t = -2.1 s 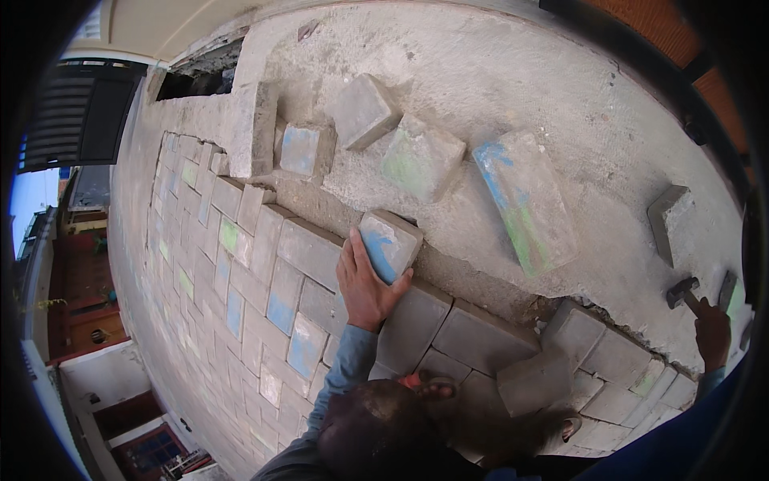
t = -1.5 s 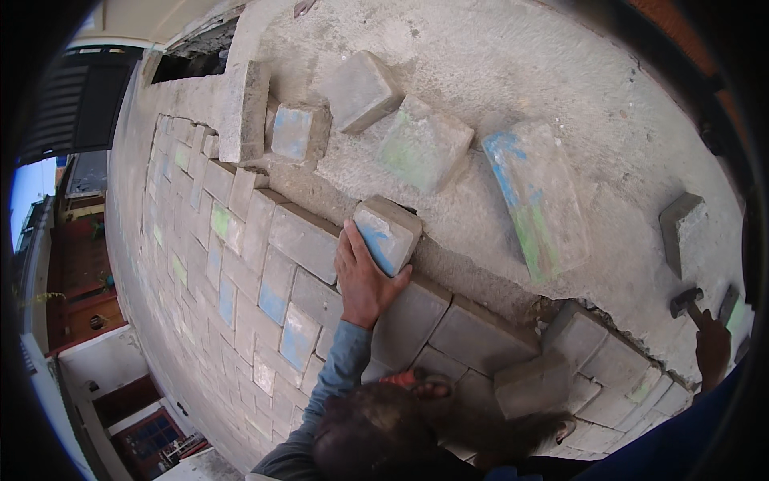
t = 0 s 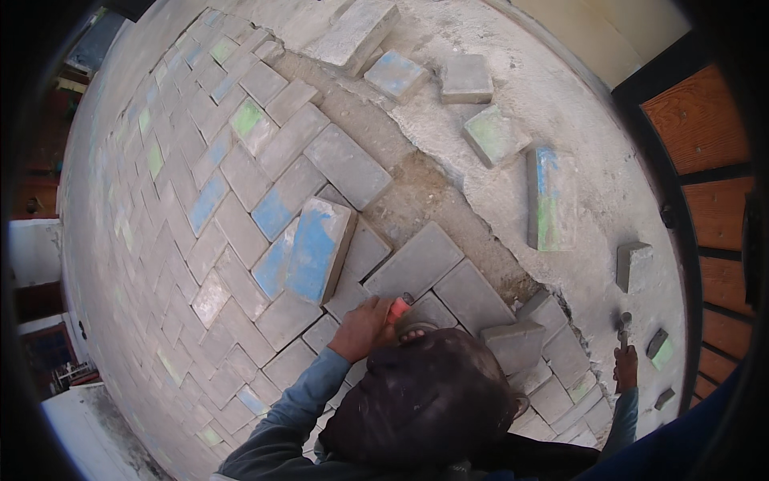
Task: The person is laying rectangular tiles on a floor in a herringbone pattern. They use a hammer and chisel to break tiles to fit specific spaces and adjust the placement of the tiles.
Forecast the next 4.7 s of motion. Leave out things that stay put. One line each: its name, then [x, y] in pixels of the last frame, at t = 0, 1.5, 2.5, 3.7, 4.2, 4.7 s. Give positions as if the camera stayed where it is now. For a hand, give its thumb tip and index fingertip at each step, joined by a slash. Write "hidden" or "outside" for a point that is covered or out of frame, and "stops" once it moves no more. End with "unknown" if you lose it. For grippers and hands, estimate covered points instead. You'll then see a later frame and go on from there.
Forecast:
wooden-handled hammer: [625, 333] [698, 98] [472, 113] [481, 120] [466, 126] [459, 149]
chisel with orange grip: [398, 309] [437, 121] [437, 124] [413, 132] [428, 130] [436, 139]
left hand: [391, 323]/[390, 302] [459, 137]/[447, 126] [455, 136]/[443, 124] [438, 142]/[431, 131] [448, 140]/[439, 128] [449, 148]/[439, 132]
right hand: [619, 347]/[624, 350] [636, 115]/[610, 90] [466, 158]/[482, 158] [470, 163]/[479, 164] [461, 169]/[477, 168] [466, 177]/[482, 168]

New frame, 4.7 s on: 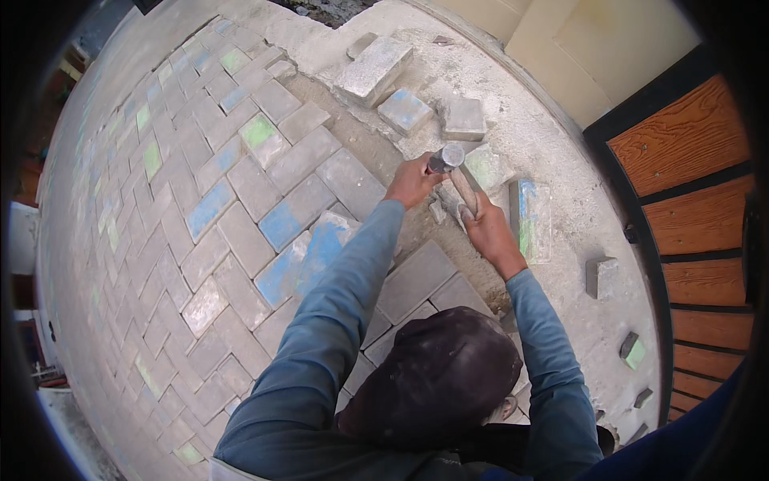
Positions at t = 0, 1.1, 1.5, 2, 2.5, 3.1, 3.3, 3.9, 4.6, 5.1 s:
wooden-handled hammer: [458, 178] [448, 181] [639, 179] [589, 105] [514, 102] [537, 113] [483, 168] [642, 152] [652, 147] [573, 135]
chisel with orange grip: [430, 170] [419, 174] [415, 176] [416, 173] [415, 172] [417, 170] [428, 168] [426, 169] [433, 166] [418, 168]
left hand: [439, 178]/[431, 164] [441, 181]/[432, 169] [436, 183]/[428, 171] [435, 181]/[426, 168] [435, 180]/[426, 168] [436, 180]/[426, 167] [438, 180]/[428, 169] [436, 179]/[427, 172] [440, 179]/[430, 170] [425, 179]/[419, 175]
right hand: [464, 200]/[475, 194] [455, 200]/[468, 191] [511, 155]/[507, 154] [524, 145]/[512, 150] [497, 143]/[496, 157] [504, 149]/[498, 157] [468, 192]/[474, 190] [587, 143]/[565, 141] [562, 140]/[547, 141] [551, 167]/[537, 179]

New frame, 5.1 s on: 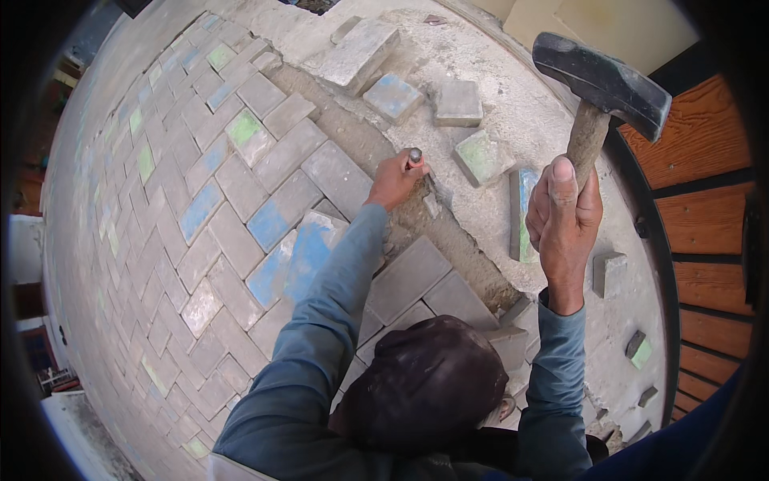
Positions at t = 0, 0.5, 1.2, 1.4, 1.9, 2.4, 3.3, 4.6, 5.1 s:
wooden-handled hammer: [590, 126] [583, 233] [595, 226] [587, 237] [576, 249] stops
chisel with orange grip: [413, 160] [422, 194] [312, 249] [260, 276] [227, 278] stops
handful of concrete chips: [431, 206] [431, 206] [431, 206] [431, 206] [414, 194] [398, 183] [392, 186] hidden hidden
left hand: [427, 168]/[421, 163] [434, 197]/[433, 183] [325, 248]/[316, 242] [271, 275]/[260, 268] [352, 260]/[322, 226] [352, 260]/[324, 226] [349, 261]/[320, 228] [357, 256]/[328, 222] [353, 257]/[324, 223]
right hand: [562, 164]/[546, 178] [515, 234]/[514, 222] [589, 247]/[598, 255] [587, 251]/[599, 248] [434, 213]/[434, 199] [411, 205]/[404, 195] [398, 231]/[388, 217] [403, 229]/[396, 218] [403, 220]/[401, 216]

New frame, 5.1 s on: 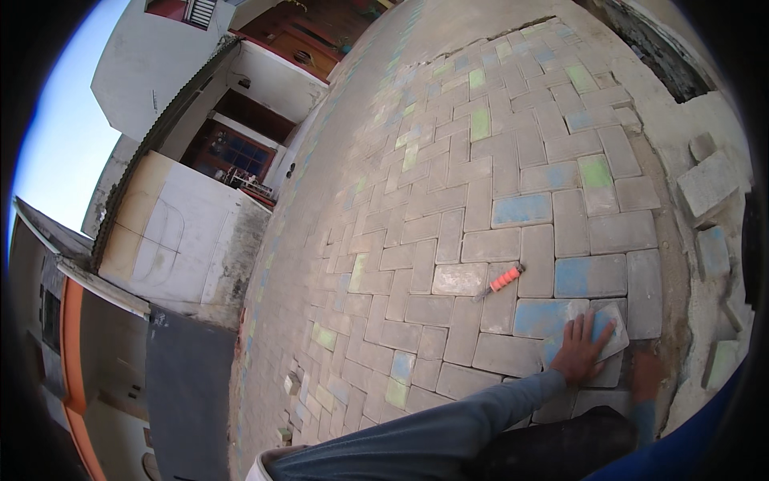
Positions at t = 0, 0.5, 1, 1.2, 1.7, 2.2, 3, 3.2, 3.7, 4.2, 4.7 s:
blue-painted rectangular paver: [594, 335] [594, 335] [594, 333] [593, 336] [677, 365] [672, 364] [671, 368] [671, 367] [671, 348] [670, 331] [673, 362]
left hand: [601, 357]/[611, 315] [606, 357]/[614, 315] [594, 356]/[607, 307] [592, 356]/[604, 302] [659, 382]/[691, 339] [650, 380]/[683, 345] [648, 377]/[684, 332] [645, 374]/[681, 332] [649, 342]/[679, 305] [653, 326]/[680, 291] [653, 357]/[674, 311]
right hand: [646, 357]/[647, 352] [668, 367]/[672, 359] unknown

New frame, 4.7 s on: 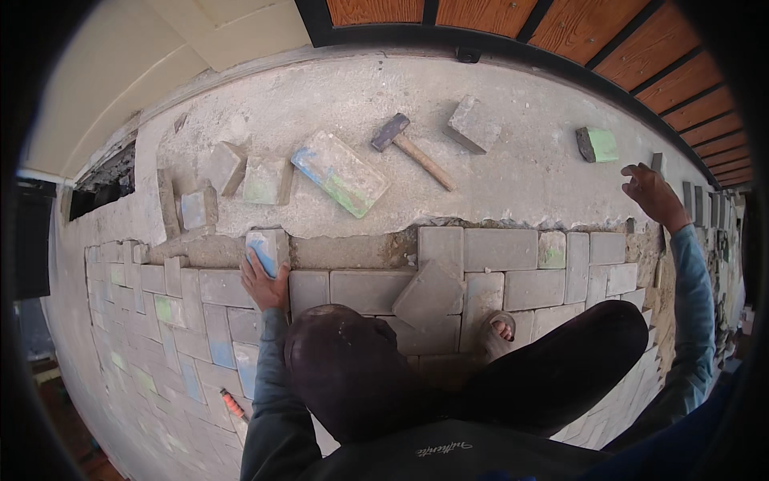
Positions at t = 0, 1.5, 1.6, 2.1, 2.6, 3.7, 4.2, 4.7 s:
blue-painted rectangular paver: [267, 256] [270, 261] [270, 254] [270, 257] [267, 276] stops
wooden-handled hammer: [408, 148] [248, 215] [265, 226] [279, 232] [262, 267] [288, 244] [297, 227] [288, 226]
left hand: [284, 267]/[243, 252] [280, 260]/[257, 256] [281, 258]/[258, 255] [283, 258]/[259, 253] [257, 318]/[239, 314] [275, 328]/[255, 330] stops
right hand: [627, 188]/[627, 177] [280, 228]/[278, 215] [300, 229]/[295, 219] [309, 236]/[305, 224] [289, 273]/[288, 259] [313, 248]/[313, 234] [328, 234]/[319, 218] [319, 236]/[316, 221]

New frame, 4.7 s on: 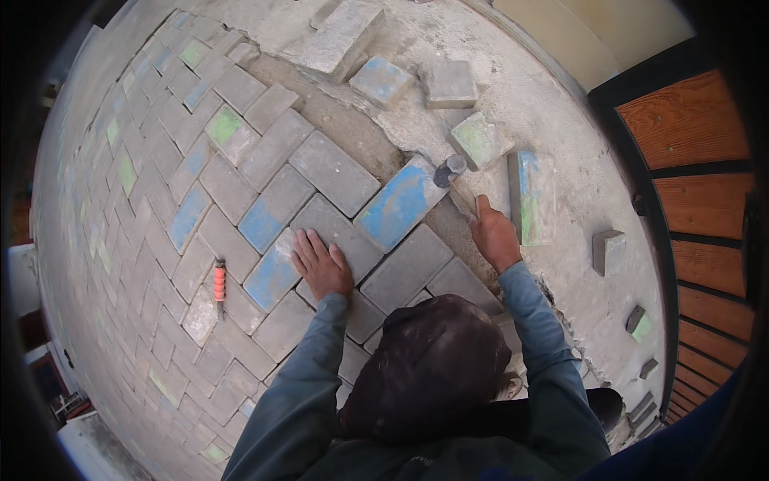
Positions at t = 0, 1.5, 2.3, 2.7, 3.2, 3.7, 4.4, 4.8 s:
wooden-handled hammer: [458, 186] [452, 169] [449, 193] [401, 213] [423, 211] [418, 197] [452, 189] [431, 180]
right hand: [469, 217]/[479, 205] [467, 202]/[475, 189] [463, 218]/[470, 205] [427, 230]/[435, 221] [444, 237]/[449, 223] [431, 241]/[437, 234] [465, 224]/[472, 216] [438, 230]/[449, 216]

